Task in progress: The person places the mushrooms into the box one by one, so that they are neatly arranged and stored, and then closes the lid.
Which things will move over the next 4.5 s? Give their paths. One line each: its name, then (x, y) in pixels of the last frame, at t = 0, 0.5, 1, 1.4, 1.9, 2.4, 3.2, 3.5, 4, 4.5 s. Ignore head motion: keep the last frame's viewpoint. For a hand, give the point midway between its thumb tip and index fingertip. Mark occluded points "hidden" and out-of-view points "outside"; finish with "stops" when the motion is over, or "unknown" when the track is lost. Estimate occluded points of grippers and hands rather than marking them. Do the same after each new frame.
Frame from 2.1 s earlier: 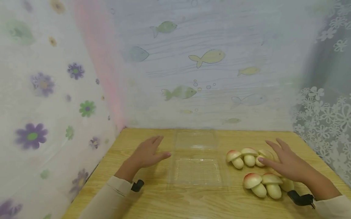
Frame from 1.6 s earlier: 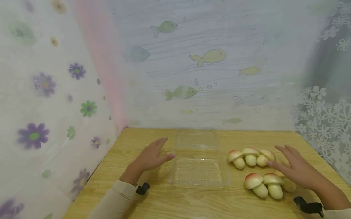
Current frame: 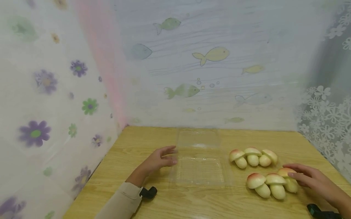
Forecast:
cream mushroom with red-tinged cap: (289, 180) (289, 180) (289, 180) (289, 180) (289, 180) (288, 180) (292, 174) (292, 169) (287, 158) (279, 146)
right hand: (283, 166) (283, 168) (284, 168) (284, 168) (285, 168) (284, 168) (290, 162) (289, 158) (285, 150) (277, 138)

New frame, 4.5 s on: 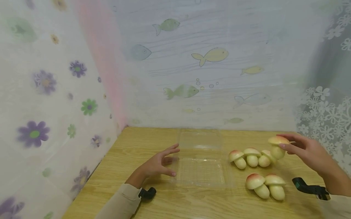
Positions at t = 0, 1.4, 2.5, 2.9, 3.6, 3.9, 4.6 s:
cream mushroom with red-tinged cap: (279, 147) (237, 135) (205, 142) (198, 148) (190, 154) (187, 156) (185, 158)
right hand: (277, 139) (236, 130) (204, 139) (197, 144) (189, 151) (187, 152) (186, 154)

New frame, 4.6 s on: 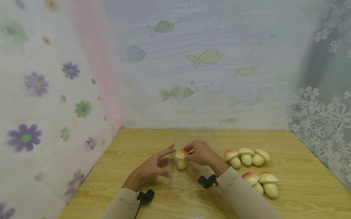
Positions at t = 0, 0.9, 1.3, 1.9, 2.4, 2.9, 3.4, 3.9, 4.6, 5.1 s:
right hand: (182, 155) (181, 155) (182, 156) (183, 155) (191, 152) (205, 152) (226, 151) (250, 155) (260, 166) (263, 171)

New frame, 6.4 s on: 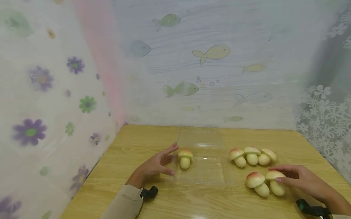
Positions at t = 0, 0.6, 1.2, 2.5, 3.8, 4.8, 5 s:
cream mushroom with pale pink cap: (276, 182) (280, 181) (280, 172) (246, 146) (215, 148) (204, 155) (202, 157)
right hand: (271, 171) (274, 170) (277, 162) (242, 138) (212, 142) (203, 148) (202, 151)

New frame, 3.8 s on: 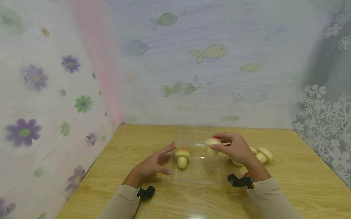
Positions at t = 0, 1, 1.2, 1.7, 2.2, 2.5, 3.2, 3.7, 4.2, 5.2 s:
cream mushroom with pale pink cap: (213, 147) (202, 155) (200, 157) stops
right hand: (210, 141) (201, 148) (199, 150) (197, 152) (198, 154) (198, 153) (199, 153) (198, 153) (199, 153) (207, 150)

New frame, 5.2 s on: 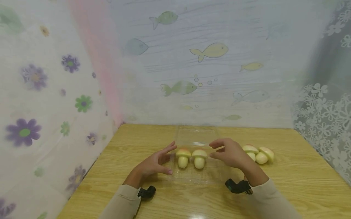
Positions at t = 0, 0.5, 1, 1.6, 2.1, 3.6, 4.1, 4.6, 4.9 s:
cream mushroom with red-topped cap: (257, 181) (257, 181) (257, 181) (257, 181) (257, 181) (256, 182) (256, 180) (254, 178) (252, 171)
right hand: (207, 150) (219, 150) (231, 153) (255, 153) (255, 162) (251, 173) (251, 171) (250, 168) (249, 161)

